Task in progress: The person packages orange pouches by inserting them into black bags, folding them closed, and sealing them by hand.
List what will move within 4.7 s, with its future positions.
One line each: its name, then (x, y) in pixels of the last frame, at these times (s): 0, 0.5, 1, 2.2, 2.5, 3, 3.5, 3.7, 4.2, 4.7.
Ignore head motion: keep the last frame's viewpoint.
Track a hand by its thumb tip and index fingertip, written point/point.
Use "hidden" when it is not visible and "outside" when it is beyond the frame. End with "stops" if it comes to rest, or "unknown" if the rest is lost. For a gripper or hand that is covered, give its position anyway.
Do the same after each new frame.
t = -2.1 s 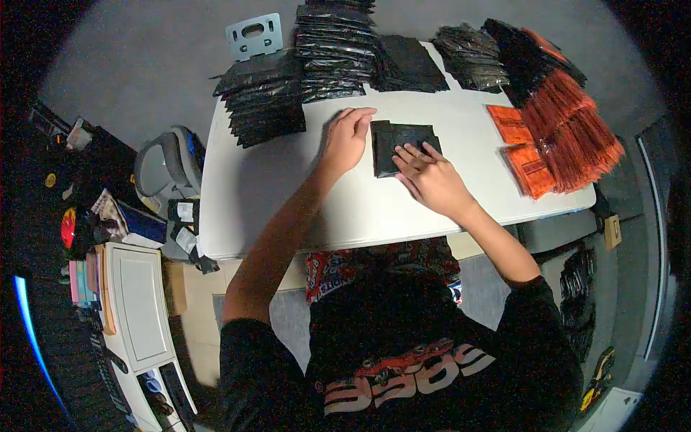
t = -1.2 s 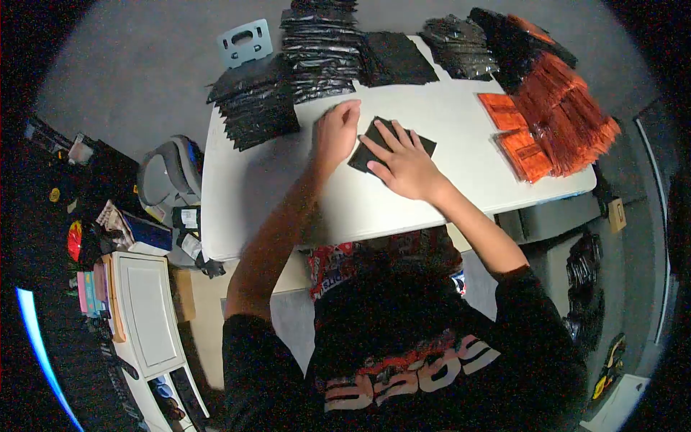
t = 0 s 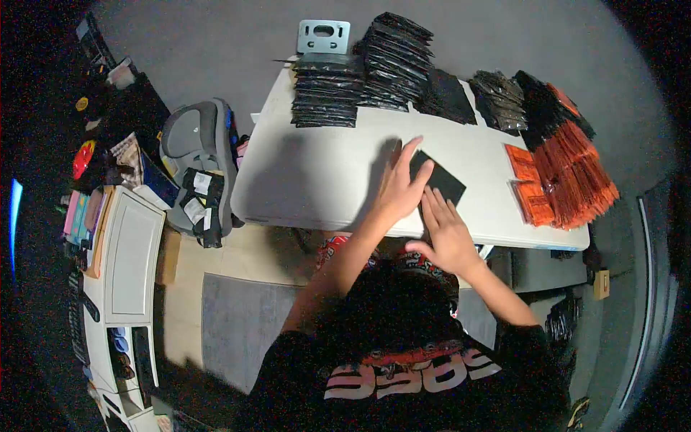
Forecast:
folded black plastic bag: (434, 184) (408, 105) (318, 59) (327, 63) stops
black plastic bag: (446, 96) (446, 96) (446, 96) (446, 96) (444, 93) (444, 93) (456, 89) (464, 146) (440, 188) (440, 185)
left hand: (431, 164)/(418, 137) (389, 157)/(397, 152) (416, 176)/(419, 171) (419, 187)/(423, 182) (420, 185)/(422, 178) (415, 187)/(419, 177) (417, 185)/(419, 174) (413, 183)/(412, 166) (418, 183)/(414, 162) (411, 183)/(415, 162)
right hand: (408, 246)/(427, 196) (444, 86)/(438, 73) (342, 63)/(327, 55) (457, 107)/(456, 101) (455, 109)/(454, 104) (458, 109)/(457, 106) (477, 101)/(483, 103) (449, 163)/(455, 167) (451, 203)/(454, 203) (427, 200)/(442, 179)

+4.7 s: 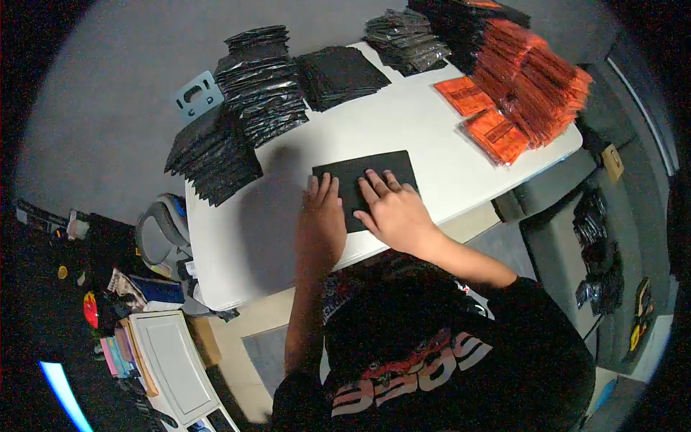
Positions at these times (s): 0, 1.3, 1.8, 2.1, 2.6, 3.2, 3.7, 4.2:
black plastic bag: (367, 191) (368, 194) (327, 190) stops
orange pouch in clear wrap: (494, 136) (499, 136) (433, 175) (433, 179) (432, 183) (449, 174) (445, 192) (451, 183)
left hand: (337, 204)/(331, 180) (355, 206)/(346, 168) (322, 198)/(309, 168) (353, 200)/(343, 171) (367, 198)/(353, 170) (446, 223)/(442, 191) (436, 215)/(437, 191) (436, 180)/(421, 163)
right hand: (361, 216)/(368, 181) (453, 149)/(464, 121) (415, 190)/(418, 167) (403, 189)/(393, 161) (415, 160)/(408, 139) (468, 200)/(469, 179) (471, 218)/(464, 197) (465, 182)/(465, 175)

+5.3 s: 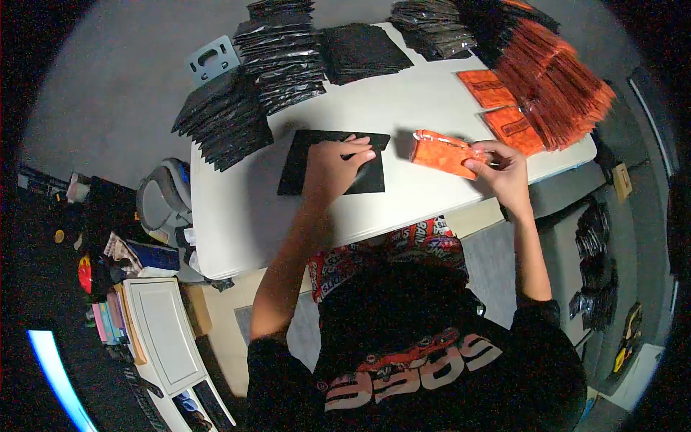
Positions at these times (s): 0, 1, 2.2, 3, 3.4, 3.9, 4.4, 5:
black plastic bag: (335, 163) (351, 162) (404, 138) (415, 168) (438, 154) (414, 104) (410, 119) (414, 155)
left hand: (369, 153)/(370, 147) (367, 141)/(364, 136) (428, 134)/(428, 131) (430, 140)/(437, 119) (443, 138)/(436, 118) (388, 138)/(351, 76) (348, 120)/(335, 93) (429, 154)/(417, 127)
right hand: (467, 162)/(471, 148) (458, 164)/(463, 151) (447, 156)/(450, 146) (468, 195)/(454, 187) (466, 146)/(490, 108) (441, 65)/(443, 56) (423, 68)/(431, 59) (382, 177)/(392, 131)

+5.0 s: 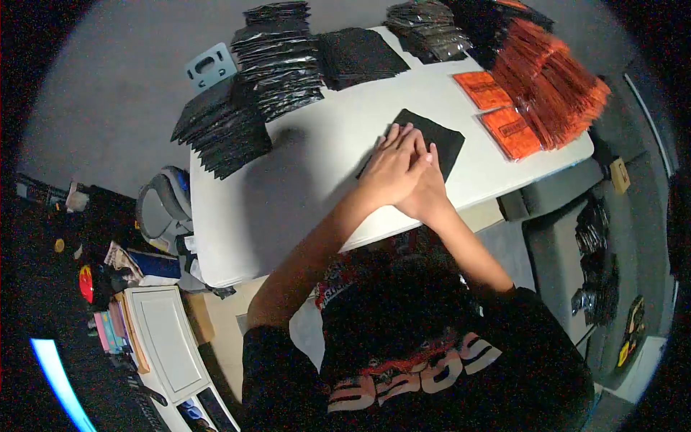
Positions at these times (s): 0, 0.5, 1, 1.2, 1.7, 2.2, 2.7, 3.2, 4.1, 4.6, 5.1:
black plastic bag: (413, 159) (415, 157) (420, 162) (422, 169) (423, 156) (392, 147) (385, 135) (390, 126) (386, 167) (385, 177) (385, 174)
left hand: (428, 158)/(416, 131) (431, 158)/(409, 127) (402, 142)/(381, 125) (410, 143)/(393, 122) (417, 137)/(412, 128) (386, 147)/(368, 115) (373, 157)/(345, 92) (359, 125)/(356, 125) (354, 205)/(369, 192) (356, 216)/(363, 203) (358, 196)/(358, 174)
right hand: (382, 182)/(391, 135) (384, 172)/(405, 127) (444, 157)/(463, 142) (451, 156)/(474, 146) (456, 146)/(463, 130) (417, 130)/(419, 132) (412, 114)/(414, 103) (425, 111)/(436, 113) (437, 192)/(430, 183) (440, 208)/(434, 200) (426, 182)/(432, 182)

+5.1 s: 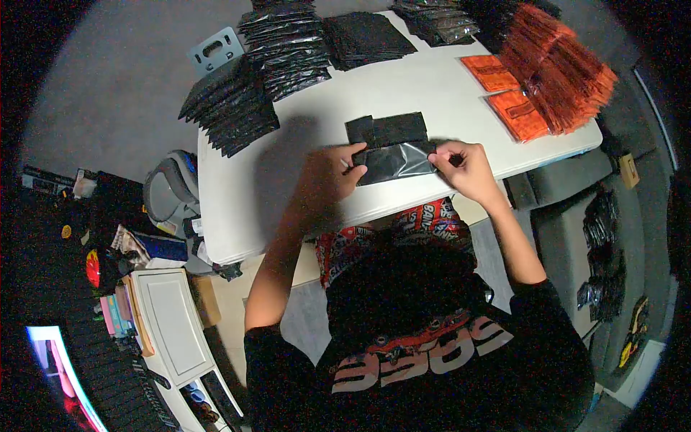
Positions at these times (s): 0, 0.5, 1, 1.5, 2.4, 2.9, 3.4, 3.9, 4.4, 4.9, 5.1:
left hand: (364, 170)/(364, 149) (367, 163)/(361, 150) (362, 160)/(357, 147) (391, 143)/(384, 118) (379, 151)/(368, 129) (374, 154)/(367, 133) (366, 154)/(371, 137) (361, 158)/(368, 140) (370, 157)/(377, 142) (368, 155)/(375, 142) (370, 151)/(376, 141)
right hand: (432, 158)/(438, 158) (433, 154)/(438, 157) (433, 148)/(435, 133) (384, 156)/(377, 124) (377, 154)/(381, 118) (401, 157)/(392, 128) (405, 153)/(407, 141) (410, 149)/(408, 143) (305, 251)/(307, 246) (289, 250)/(281, 238) (294, 244)/(288, 237)

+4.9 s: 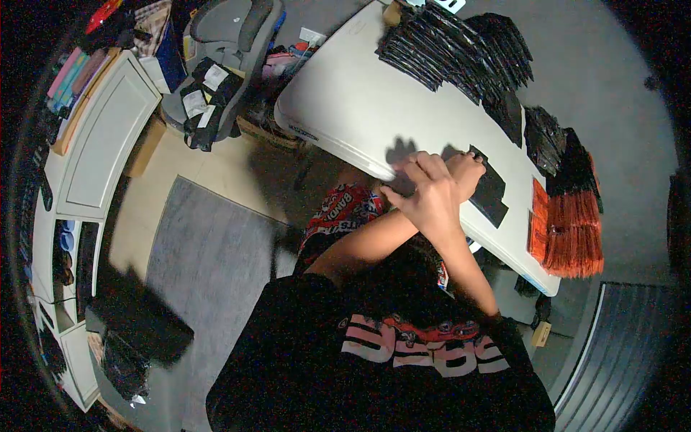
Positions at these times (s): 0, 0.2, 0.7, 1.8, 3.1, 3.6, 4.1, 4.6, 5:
small piece of clear tape: hidden (392, 176) (459, 166) (490, 179) stops
right hand: (393, 181)/(401, 166) (394, 180)/(399, 171) (480, 175)/(487, 164) (474, 214)/(458, 205) (468, 205)/(457, 209) (457, 214)/(449, 215) (463, 212)/(456, 203) stops

